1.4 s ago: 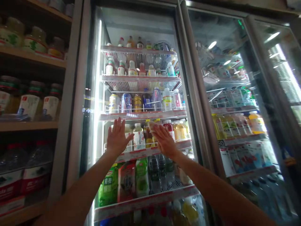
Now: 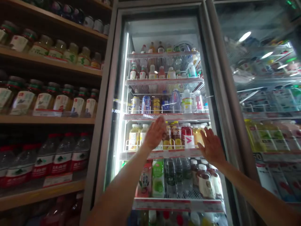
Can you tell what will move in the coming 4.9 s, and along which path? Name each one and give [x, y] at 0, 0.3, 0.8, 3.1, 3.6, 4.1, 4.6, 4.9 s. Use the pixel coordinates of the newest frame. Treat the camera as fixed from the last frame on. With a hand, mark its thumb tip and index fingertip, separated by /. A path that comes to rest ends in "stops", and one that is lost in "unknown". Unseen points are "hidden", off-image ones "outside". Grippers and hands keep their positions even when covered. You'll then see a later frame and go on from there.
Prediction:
small white wiping cloth: [161, 119] [167, 121] [179, 123] [181, 150] [175, 148] [170, 146] [178, 145] [181, 143]
left hand: [158, 130]/[160, 121] [168, 135]/[168, 125] [175, 134]/[181, 127] [174, 159]/[177, 152] unknown
right hand: [196, 141]/[201, 129] [196, 142]/[201, 129] [197, 141]/[201, 129] [206, 149]/[205, 136] [209, 152]/[210, 140] [185, 158]/[181, 145] [183, 146]/[180, 139] [183, 153]/[181, 140]

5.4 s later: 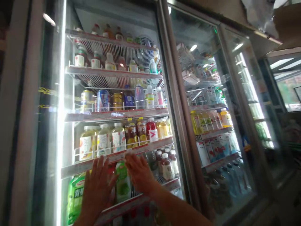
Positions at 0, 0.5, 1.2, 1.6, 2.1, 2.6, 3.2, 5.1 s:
small white wiping cloth: [128, 156] [134, 167] [181, 148] [174, 149] [143, 173] [154, 159] [179, 146] [74, 181]
left hand: [116, 176]/[108, 161] [120, 185]/[111, 170] [130, 200]/[127, 184] [129, 200]/[127, 184] [129, 199]/[127, 184] [147, 188]/[147, 174] [180, 161]/[185, 154] [105, 185]/[101, 171]
right hand: [140, 166]/[135, 155] [145, 175]/[138, 166] [171, 165]/[171, 153] [169, 165]/[168, 153] [155, 179]/[146, 173] [156, 171]/[153, 161] [186, 170]/[182, 155] [176, 178]/[178, 164]

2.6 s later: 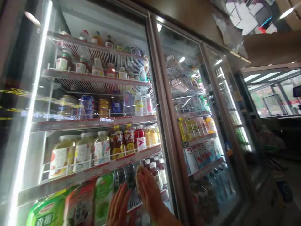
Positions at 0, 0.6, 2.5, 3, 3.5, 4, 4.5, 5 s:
small white wiping cloth: [140, 171] [167, 155] [33, 210] [42, 192] [50, 184] [94, 154] [156, 160] [157, 158]
left hand: [130, 207]/[130, 190] [167, 171]/[172, 163] [77, 209]/[73, 192] [81, 195]/[78, 181] [95, 187]/[97, 171] [106, 172]/[108, 159] [150, 177]/[155, 165] [149, 170]/[156, 161]
right hand: [141, 185]/[138, 174] [173, 180]/[169, 164] [163, 191]/[165, 175] [163, 191]/[164, 175] [163, 188]/[164, 172] [161, 182]/[161, 167] [165, 182]/[166, 167] [168, 184]/[169, 169]

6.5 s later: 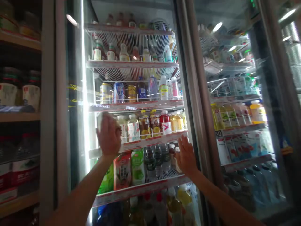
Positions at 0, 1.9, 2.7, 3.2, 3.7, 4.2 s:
small white wiping cloth: [103, 119] [96, 146] [192, 149] [179, 160] [126, 201] [81, 215]
left hand: [128, 131]/[126, 122] [118, 158]/[116, 145] [141, 176]/[136, 162] [135, 189]/[131, 175] [103, 223]/[101, 205] outside/[67, 223]
right hand: [178, 151]/[180, 139] [176, 155]/[177, 142] [181, 163]/[182, 151] [172, 178]/[173, 167] [148, 193]/[134, 189] [97, 221]/[84, 218]

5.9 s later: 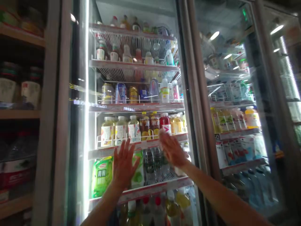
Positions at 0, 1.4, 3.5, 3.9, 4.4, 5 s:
small white wiping cloth: [162, 134] [136, 116] hidden [156, 110] [157, 111] [117, 97]
left hand: [137, 155]/[136, 142] [129, 128]/[123, 117] unknown
right hand: [165, 144]/[160, 133] [151, 119]/[141, 113] [179, 133]/[183, 120] stops

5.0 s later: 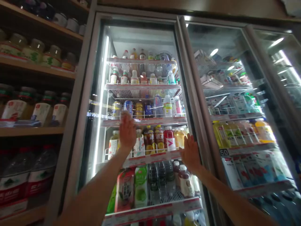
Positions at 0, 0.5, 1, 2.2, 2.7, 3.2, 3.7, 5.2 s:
small white wiping cloth: [125, 116] [149, 128] [145, 134] [160, 147] [127, 172] [96, 193] [125, 173] [185, 149]
left hand: [136, 127]/[136, 118] [142, 139]/[147, 131] [139, 148]/[138, 136] [129, 159]/[122, 145] [120, 180]/[114, 165] outside outside [138, 207]/[141, 192]
right hand: [181, 147]/[186, 135] [182, 147]/[186, 135] [148, 150]/[145, 135] [158, 161]/[157, 148] [138, 179]/[128, 171] [103, 204]/[91, 201] [128, 206]/[118, 198] [180, 169]/[181, 156]

